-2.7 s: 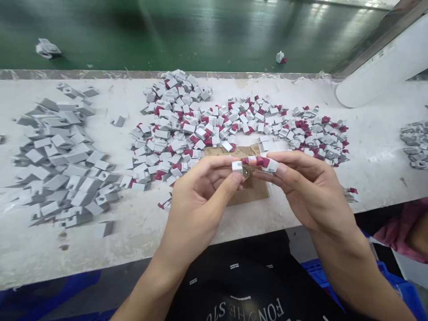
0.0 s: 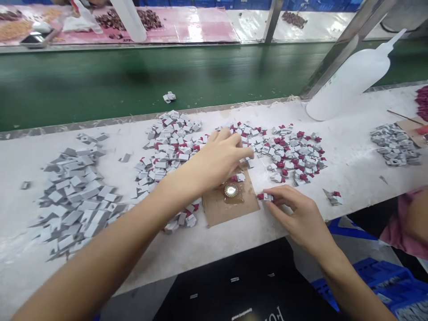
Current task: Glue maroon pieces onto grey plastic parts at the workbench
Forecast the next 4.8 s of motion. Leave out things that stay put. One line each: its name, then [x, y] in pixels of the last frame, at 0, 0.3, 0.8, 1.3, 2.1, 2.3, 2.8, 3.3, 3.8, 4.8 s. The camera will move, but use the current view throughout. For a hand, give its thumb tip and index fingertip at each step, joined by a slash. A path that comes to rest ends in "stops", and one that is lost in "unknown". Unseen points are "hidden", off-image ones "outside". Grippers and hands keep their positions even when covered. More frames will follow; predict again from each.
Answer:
grey and maroon plastic part: [265, 196] [271, 194] [261, 196] [246, 194] [209, 201] [207, 200] [208, 204] [225, 193] [197, 93] [172, 93]
grey and maroon plastic part: hidden hidden hidden [254, 95] [254, 95] [254, 95] [254, 95] [254, 95] [254, 95] [265, 194]
small grey plastic piece: hidden hidden hidden [218, 242] [222, 228] [224, 223] [233, 198] [234, 205] hidden hidden
left hand: [237, 160]/[248, 164] [250, 163]/[252, 167] [220, 231]/[228, 230] [215, 248]/[223, 237] [221, 231]/[230, 221] [223, 228]/[231, 219] [239, 201]/[241, 192] [239, 209]/[244, 203] [201, 106]/[198, 101] [244, 159]/[248, 160]
right hand: [266, 199]/[262, 193] [268, 198]/[266, 192] [272, 201]/[264, 200] [262, 197]/[254, 194] [241, 196]/[229, 197] [242, 194]/[230, 193] [252, 195]/[249, 189] [248, 205]/[238, 200] [254, 99]/[243, 89] [268, 196]/[264, 194]

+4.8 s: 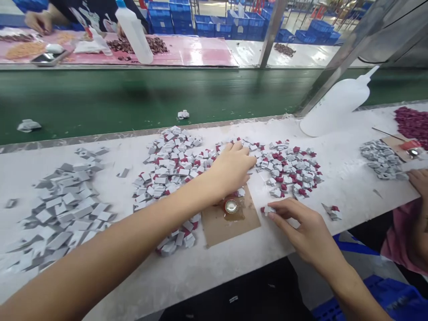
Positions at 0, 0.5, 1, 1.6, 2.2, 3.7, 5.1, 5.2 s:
grey and maroon plastic part: [267, 210] [272, 212] [245, 215] [231, 214] [229, 216] [244, 195] [190, 113] [190, 113]
grey and maroon plastic part: hidden [288, 112] [288, 112] [288, 112] [288, 112] [288, 112] [263, 210] [261, 209]
small grey plastic piece: hidden hidden [214, 246] [227, 247] [226, 238] [238, 197] hidden hidden
left hand: [245, 174]/[249, 174] [245, 181]/[246, 177] [223, 247]/[222, 237] [229, 250]/[234, 243] [229, 241]/[232, 235] [244, 203]/[248, 198] [239, 165]/[240, 159] [240, 164]/[241, 159]
right hand: [270, 212]/[266, 209] [272, 212]/[267, 204] [250, 213]/[247, 204] [242, 209]/[236, 205] [241, 212]/[235, 209] [248, 202]/[244, 193] [263, 211]/[259, 210] [263, 211]/[260, 209]

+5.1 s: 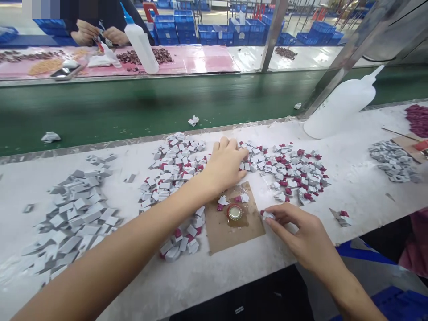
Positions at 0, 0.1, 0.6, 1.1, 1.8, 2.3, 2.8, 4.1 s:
grey and maroon plastic part: [267, 215] [267, 215] [269, 209] [276, 208] [272, 214] [271, 216] [271, 219] [234, 241]
small grey plastic piece: hidden hidden hidden hidden hidden hidden [135, 292] [222, 230]
left hand: [242, 169]/[243, 163] [243, 168]/[245, 163] [251, 164]/[251, 159] [253, 157]/[256, 157] [240, 174]/[242, 171] [107, 285]/[100, 270] [129, 297]/[129, 283] [228, 234]/[227, 225]
right hand: [268, 216]/[264, 215] [268, 216]/[264, 214] [270, 211]/[266, 208] [275, 211]/[268, 204] [276, 217]/[273, 207] unknown

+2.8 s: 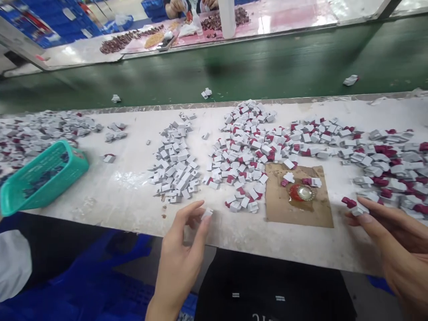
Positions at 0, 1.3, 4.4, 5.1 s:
grey and maroon plastic part: [354, 207] [366, 201] [246, 91] [246, 91]
grey and maroon plastic part: [350, 80] [350, 80] [356, 215] [324, 198]
small grey plastic piece: [207, 214] [299, 195] hidden hidden
small grey plastic piece: hidden hidden [209, 203] [216, 211]
left hand: [205, 215]/[203, 207] [307, 200]/[305, 192] [205, 211]/[212, 206] [220, 213]/[219, 206]
right hand: [353, 213]/[362, 197] [341, 195]/[339, 184] [359, 223]/[363, 211] [324, 202]/[319, 192]

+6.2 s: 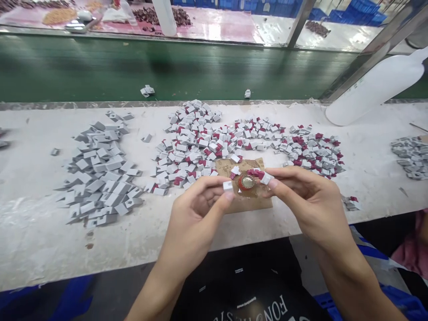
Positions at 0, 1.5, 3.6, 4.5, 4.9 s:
grey and maroon plastic part: [263, 177] [199, 104] [162, 91] stops
grey and maroon plastic part: [247, 94] [247, 94] [287, 203] [254, 183] [252, 184]
small grey plastic piece: [228, 185] [197, 114] hidden hidden hidden
small grey plastic piece: hidden hidden [151, 192] [187, 234] [200, 226]
left hand: [237, 189]/[232, 182] [209, 118]/[207, 117] [153, 189]/[160, 187] [194, 240]/[195, 232] [207, 229]/[205, 221]
right hand: [265, 179]/[262, 173] [201, 111]/[203, 114] [289, 210]/[287, 200] [258, 185]/[252, 182] [258, 184]/[251, 183]

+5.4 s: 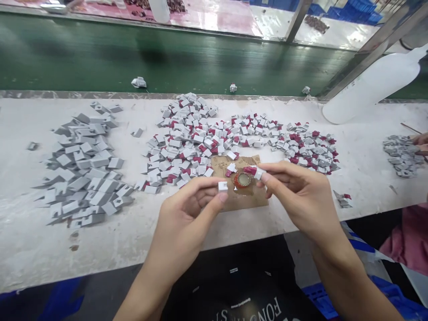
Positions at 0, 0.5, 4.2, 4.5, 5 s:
grey and maroon plastic part: [255, 172] [268, 175] [132, 81] stops
grey and maroon plastic part: [233, 87] [233, 87] [285, 199] [264, 186] [250, 182]
small grey plastic piece: [223, 186] [251, 174] hidden hidden hidden
small grey plastic piece: hidden hidden [146, 226] [169, 211] [200, 213]
left hand: [233, 192]/[229, 184] [261, 181]/[258, 173] [151, 227]/[144, 225] [177, 215]/[169, 206] [207, 213]/[203, 207]
right hand: [260, 173]/[254, 170] [271, 174]/[265, 170] [287, 204]/[289, 194] [265, 189]/[266, 180] [256, 184]/[252, 179]

